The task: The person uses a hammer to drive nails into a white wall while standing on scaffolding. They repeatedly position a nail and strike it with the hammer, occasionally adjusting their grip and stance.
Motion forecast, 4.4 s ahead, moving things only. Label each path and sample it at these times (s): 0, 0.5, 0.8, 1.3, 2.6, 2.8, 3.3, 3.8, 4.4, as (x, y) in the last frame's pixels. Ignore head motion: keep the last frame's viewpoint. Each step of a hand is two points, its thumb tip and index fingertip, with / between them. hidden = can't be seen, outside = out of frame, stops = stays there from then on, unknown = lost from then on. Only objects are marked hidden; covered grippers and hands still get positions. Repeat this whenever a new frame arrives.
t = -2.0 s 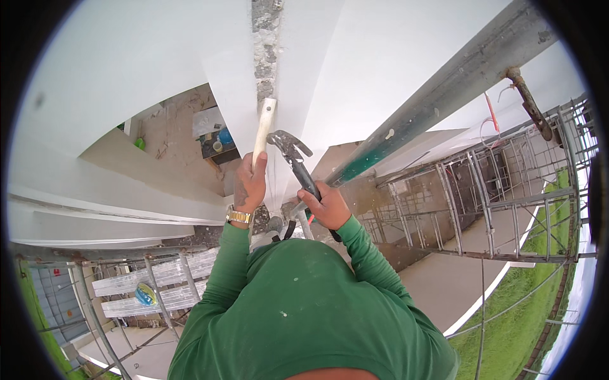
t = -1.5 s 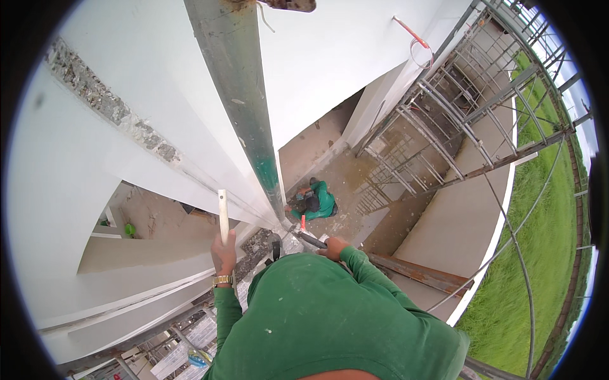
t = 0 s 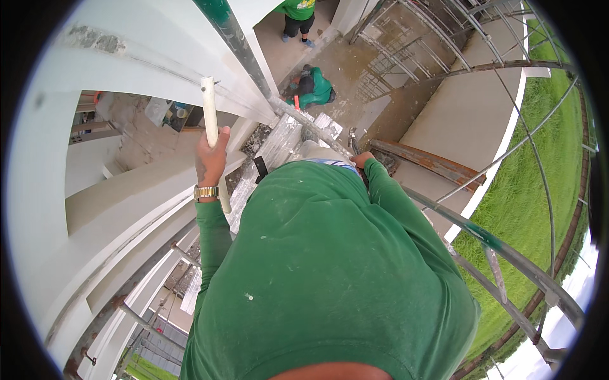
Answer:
black claw hammer: (355, 147) (349, 190) hidden hidden (208, 30) (194, 15) (187, 3) (180, 4) (166, 23)
white plastic pipe with nail: (212, 135) (214, 179) (228, 184) (236, 159) (162, 72) (164, 69) (160, 66) (159, 66) (158, 61)
left hand: (227, 127)/(225, 135) (224, 172)/(221, 176) (237, 181)/(234, 179) (245, 164)/(241, 166) (164, 76)/(173, 83) (165, 73)/(174, 82) (166, 67)/(176, 83) stops
right hand: (348, 159)/(355, 166) (338, 201)/(344, 204) (339, 222)/(344, 224) (342, 187)/(348, 192) (212, 64)/(228, 73) (195, 53)/(211, 63) (171, 58)/(194, 51) (154, 58)/(183, 55) (176, 48)/(202, 51)

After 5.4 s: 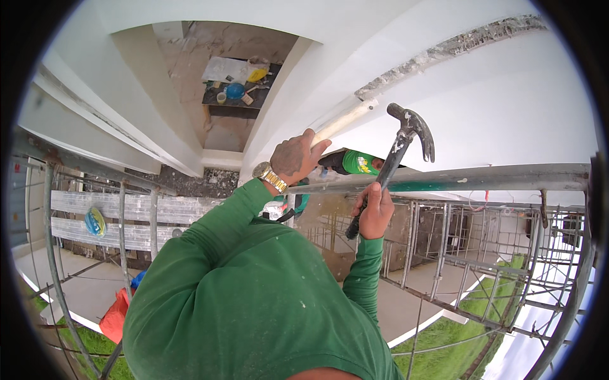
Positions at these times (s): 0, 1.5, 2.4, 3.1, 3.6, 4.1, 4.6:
black claw hammer: (390, 163) (391, 157) (390, 162) (331, 203) (300, 223) (290, 230) (287, 226)
white plastic pipe with nail: (324, 134) (323, 133) (317, 134) (296, 146) (271, 186) (248, 204) (234, 184)
left hand: (328, 144)/(309, 144) (328, 143)/(309, 144) (323, 143)/(304, 146) (297, 157)/(285, 151) (273, 198)/(260, 187) (253, 215)/(239, 207) (238, 194)/(224, 189)
right hand: (377, 184)/(365, 195) (370, 179)/(364, 186) (363, 176)/(360, 181) (321, 215)/(320, 221) (293, 241)/(297, 247) (284, 246)/(285, 251) (280, 240)/(283, 246)

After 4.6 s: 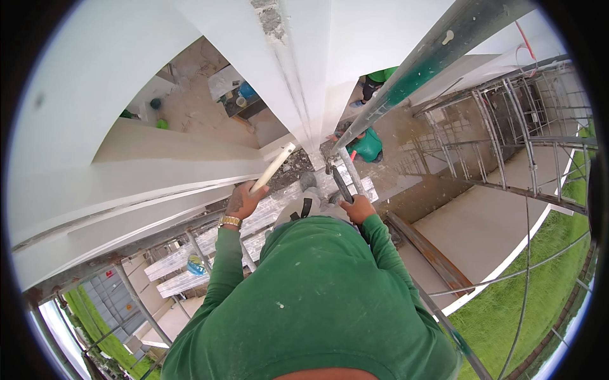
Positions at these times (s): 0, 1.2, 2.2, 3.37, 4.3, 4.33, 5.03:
black claw hammer: (342, 185) (355, 185) stops
white plastic pipe with nail: (263, 180) (272, 215) (270, 223) stops
left hand: (269, 188)/(258, 190) (277, 216)/(274, 231) (277, 226)/(273, 238) stops
right hand: (339, 203)/(349, 206) (354, 199)/(367, 202) (348, 200)/(363, 202) stops

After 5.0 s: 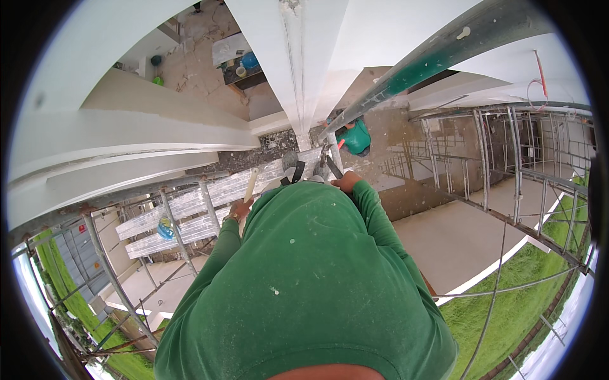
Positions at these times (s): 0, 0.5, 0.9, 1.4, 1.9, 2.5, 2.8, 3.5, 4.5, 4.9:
left hand: (255, 198)/(249, 207) (253, 198)/(247, 207) (254, 198)/(248, 206) (254, 198)/(248, 206) (254, 196)/(248, 205) (255, 198)/(248, 205) (253, 197)/(249, 205) (254, 196)/(250, 204) (259, 192)/(252, 202) (254, 162)/(248, 176)
right hand: (329, 184)/(343, 185) (329, 184)/(342, 185) (329, 183)/(343, 187) (330, 181)/(342, 189) (329, 183)/(342, 185) (329, 184)/(342, 185) (329, 184)/(342, 185) (330, 183)/(343, 184) (329, 182)/(339, 179) (324, 166)/(333, 162)

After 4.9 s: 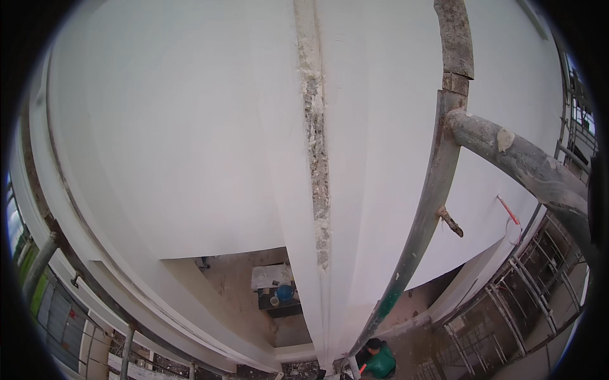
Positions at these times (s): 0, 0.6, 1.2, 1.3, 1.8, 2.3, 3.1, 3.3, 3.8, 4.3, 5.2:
black claw hammer: outside (352, 379) (352, 378) (352, 378) (351, 338) (359, 290) (342, 291) (337, 295) (348, 294) (364, 298) (348, 305)
white plastic pipe with nail: outside outside outside outside (289, 322) (297, 290) (297, 288) (296, 300) (299, 295) (309, 308) (313, 304)
left hand: (280, 373)/outside outside outside outside (291, 327)/(287, 323) (298, 296)/(293, 292) (300, 298)/(293, 294) (297, 306)/(293, 303) (301, 304)/(296, 296) (312, 311)/(307, 304) (316, 310)/(310, 304)
right hand: (344, 379)/(352, 377) outside outside outside (348, 354)/(350, 352) (352, 308)/(361, 290) (341, 309)/(352, 285) (336, 315)/(344, 292) (341, 308)/(355, 287) (352, 312)/(351, 313) (343, 314)/(351, 317)

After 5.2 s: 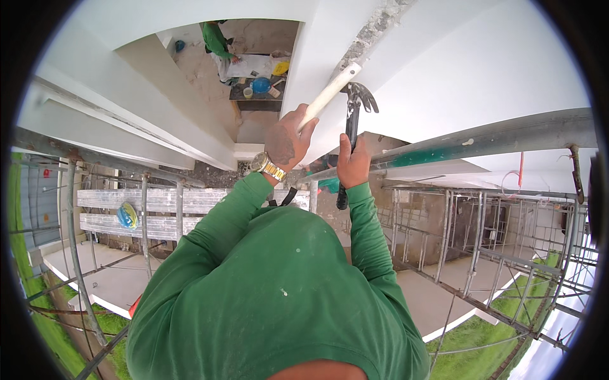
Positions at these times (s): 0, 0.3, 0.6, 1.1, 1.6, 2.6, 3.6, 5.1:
black claw hammer: (351, 128) (367, 143) (382, 147) (363, 125) (375, 132) (324, 256) (329, 250) (308, 213)
white plastic pipe with nail: (313, 111) (314, 112) (316, 110) (315, 115) (314, 115) (223, 203) (148, 210) (140, 206)
left hand: (315, 120)/(308, 109) (316, 122)/(308, 110) (316, 122)/(309, 111) (318, 125)/(309, 111) (317, 124)/(310, 114) (227, 207)/(221, 207) (154, 205)/(147, 207) (143, 201)/(135, 204)
right hand: (342, 137)/(348, 144) (345, 141)/(348, 143) (361, 145)/(359, 147) (351, 129)/(353, 137) (350, 134)/(356, 138) (316, 267)/(324, 273) (323, 256)/(328, 265) (312, 215)/(314, 214)

